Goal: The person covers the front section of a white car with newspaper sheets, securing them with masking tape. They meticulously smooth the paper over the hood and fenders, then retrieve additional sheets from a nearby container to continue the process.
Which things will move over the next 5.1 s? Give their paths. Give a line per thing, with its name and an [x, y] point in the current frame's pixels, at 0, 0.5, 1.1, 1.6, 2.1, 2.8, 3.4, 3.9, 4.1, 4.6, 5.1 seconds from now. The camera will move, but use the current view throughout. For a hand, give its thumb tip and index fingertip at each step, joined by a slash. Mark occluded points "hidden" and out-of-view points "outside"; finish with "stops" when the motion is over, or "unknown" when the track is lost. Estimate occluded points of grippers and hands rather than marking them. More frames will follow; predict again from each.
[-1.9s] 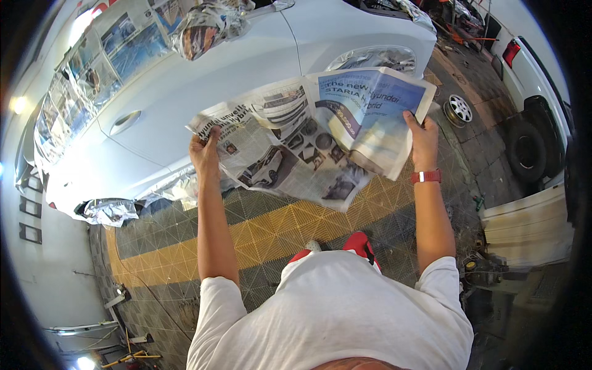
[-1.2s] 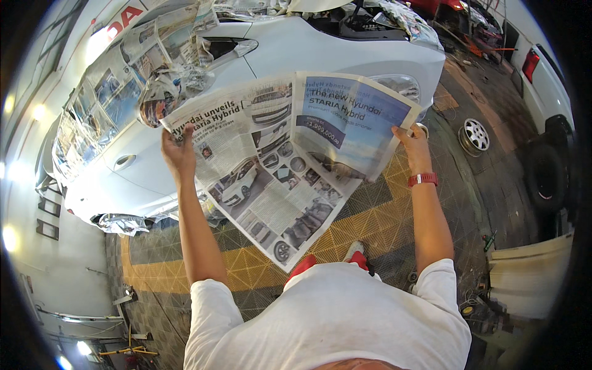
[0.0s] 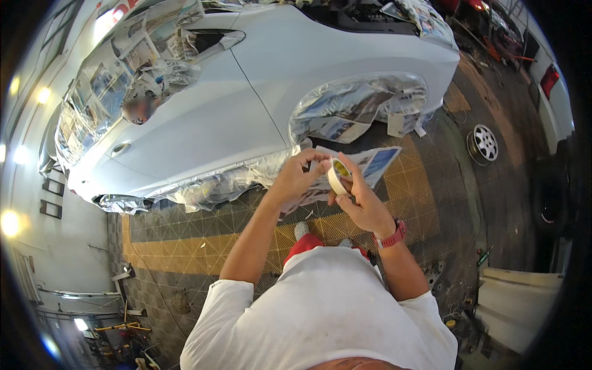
newspaper sheet with blue Hyundai ad: [356, 171] [320, 184] [301, 207] [295, 188] [282, 188] [270, 186] [305, 178] [296, 184] [292, 185] [296, 175] [305, 173]
roll of masking tape: [340, 176] [345, 172] [373, 166] [392, 162] hidden hidden [357, 123] [354, 113] [353, 109] [350, 98] [335, 86]
left hand: [328, 164]/[327, 159] [308, 160]/[303, 153] [308, 172]/[306, 162] [260, 147]/[260, 147] [239, 144]/[237, 147] [196, 162]/[184, 155] [294, 160]/[293, 158] [280, 165]/[280, 162] [274, 165]/[273, 163] [269, 159]/[259, 147] [299, 135]/[297, 132]
right hand: [337, 196]/[342, 156] [337, 172]/[341, 171] [309, 162]/[327, 164] [377, 174]/[378, 149] [356, 153]/[351, 138] [340, 144]/[345, 145] [353, 148]/[340, 115] [363, 132]/[361, 125] [356, 126]/[362, 125] [341, 125]/[344, 121] [323, 116]/[310, 97]

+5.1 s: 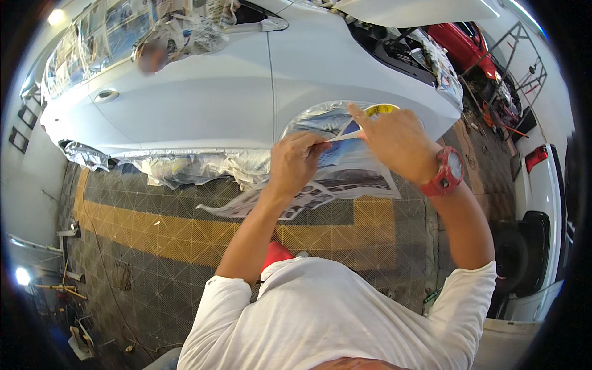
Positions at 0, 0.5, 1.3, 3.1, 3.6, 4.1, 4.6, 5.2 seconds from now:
newspaper sheet with blue Hyundai ad: [324, 183] [321, 179] [350, 199] [500, 103] [467, 75] [420, 67] [413, 68] [412, 73]
roll of masking tape: [381, 114] [382, 113] [403, 221] [432, 132] hidden hidden hidden hidden
left hand: [327, 145]/[326, 141] [317, 152]/[322, 147] [341, 200]/[351, 193] [503, 54]/[504, 59] [453, 38]/[445, 28] [380, 62]/[368, 59] [370, 63]/[361, 53] [375, 66]/[369, 56]
right hand: [360, 137]/[354, 114] [360, 133]/[362, 127] [391, 216]/[414, 204] [450, 131]/[439, 120] [464, 111]/[459, 111] [453, 79]/[453, 84] [452, 92]/[452, 88] [454, 98]/[458, 94]

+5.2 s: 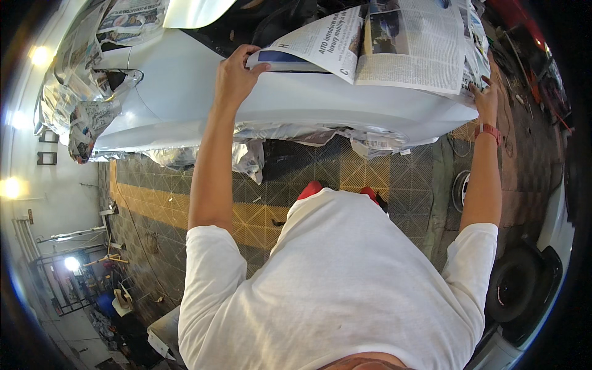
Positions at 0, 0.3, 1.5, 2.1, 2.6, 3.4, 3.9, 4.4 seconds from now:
newspaper sheet with blue Hyundai ad: [370, 46] [372, 46] [382, 50] [375, 48] [378, 46] [370, 46] [374, 46] [378, 38]
roll of masking tape: hidden hidden [484, 106] [491, 86] [493, 87] [482, 96] [481, 99] [488, 86]
left hand: [269, 66]/[257, 51] [272, 66]/[262, 48] [318, 59]/[322, 41] [302, 70]/[297, 59] [302, 69]/[298, 58] [323, 71]/[316, 62] [355, 73]/[353, 64] [374, 74]/[378, 67]
right hand: [472, 82]/[482, 75] [472, 87]/[483, 81] [470, 104]/[480, 88] [481, 80]/[488, 68] [498, 75]/[505, 59] [468, 90]/[481, 83] [467, 92]/[480, 87] [476, 83]/[488, 73]

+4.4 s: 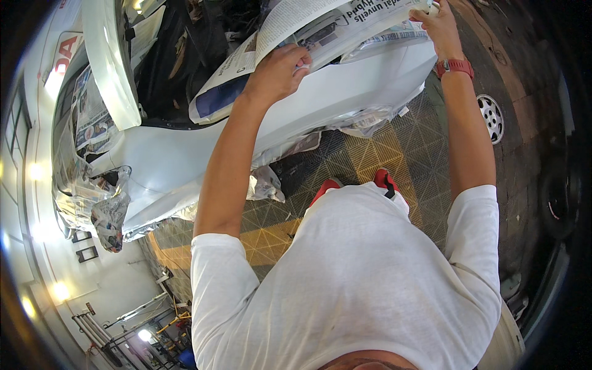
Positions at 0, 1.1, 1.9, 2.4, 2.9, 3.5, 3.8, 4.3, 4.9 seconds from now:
newspaper sheet with blue Hyundai ad: [291, 32] [296, 31] [314, 30] [311, 3] [260, 5] outside [250, 1] outside outside
roll of masking tape: [432, 9] [447, 31] [425, 26] [449, 29] hidden hidden hidden hidden hidden
left hand: [307, 70]/[306, 61] [326, 60]/[323, 56] [336, 57]/[338, 47] [302, 47]/[296, 20] [138, 76]/[136, 76] [95, 57]/[92, 61] [182, 130]/[178, 132] [204, 109]/[194, 116] [130, 37]/[100, 29]
right hand: [417, 14]/outside [427, 27]/[437, 13] [408, 34]/[423, 20] [416, 17]/[428, 8] unknown

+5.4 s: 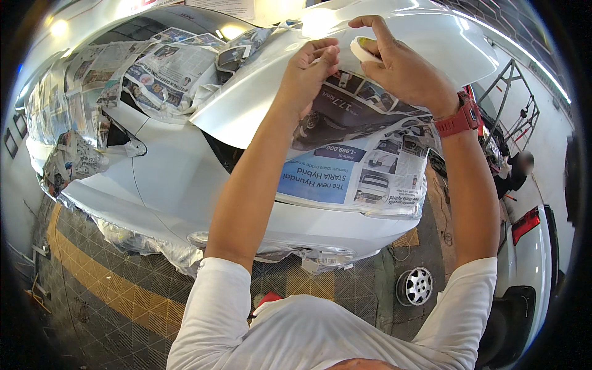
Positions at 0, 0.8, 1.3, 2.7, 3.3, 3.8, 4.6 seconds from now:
newspaper sheet with blue Hyundai ad: [370, 134] [363, 140] [351, 157] [371, 146] [364, 141] [349, 139] [384, 164]
roll of masking tape: [367, 51] [400, 64] [389, 64] [396, 257] [421, 252] [420, 229] [418, 195]
left hand: [336, 48]/[336, 44] [331, 49]/[330, 54] [326, 47]/[298, 38] [368, 236]/[366, 235] [397, 216]/[410, 198] [394, 217]/[400, 197] [404, 212]/[404, 198]
right hand: [370, 60]/[357, 28] [374, 83]/[364, 69] [356, 88]/[359, 84] [387, 259]/[390, 253] [409, 248]/[408, 250] [405, 200]/[408, 199] [408, 197]/[413, 185]

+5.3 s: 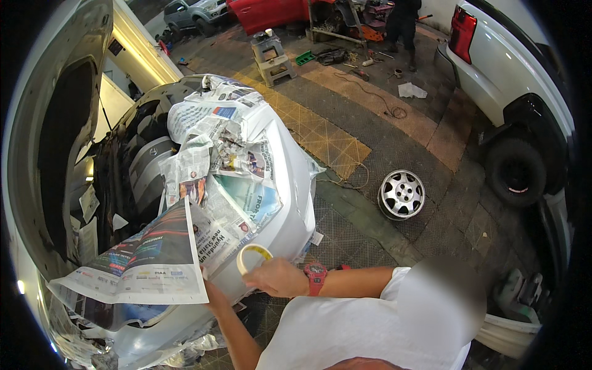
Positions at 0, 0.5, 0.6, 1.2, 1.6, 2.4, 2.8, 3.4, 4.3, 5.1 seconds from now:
newspaper sheet with blue Hyundai ad: [153, 264] [154, 262] [148, 269] [127, 257] [129, 260] [137, 248] [131, 276] stops
roll of masking tape: [254, 261] [266, 230] [270, 229] [84, 246] [39, 208] [35, 160] [155, 288] [198, 353] hidden [169, 309]
left hand: [201, 270]/[204, 269] [209, 273]/[200, 265] [182, 277]/[171, 269] [64, 254]/[51, 241] [50, 255]/[27, 254] [47, 254]/[26, 249] [160, 332]/[140, 324] [198, 347]/[195, 344] [150, 321]/[148, 320] [153, 318]/[148, 316]
right hand: [250, 279]/[246, 270] [260, 254]/[264, 251] [263, 252]/[267, 249] [103, 287]/[100, 278] [48, 251]/[44, 239] [47, 206]/[36, 192] [166, 300]/[154, 284] [201, 358]/[185, 340] [175, 318]/[179, 315] [171, 316]/[175, 313]

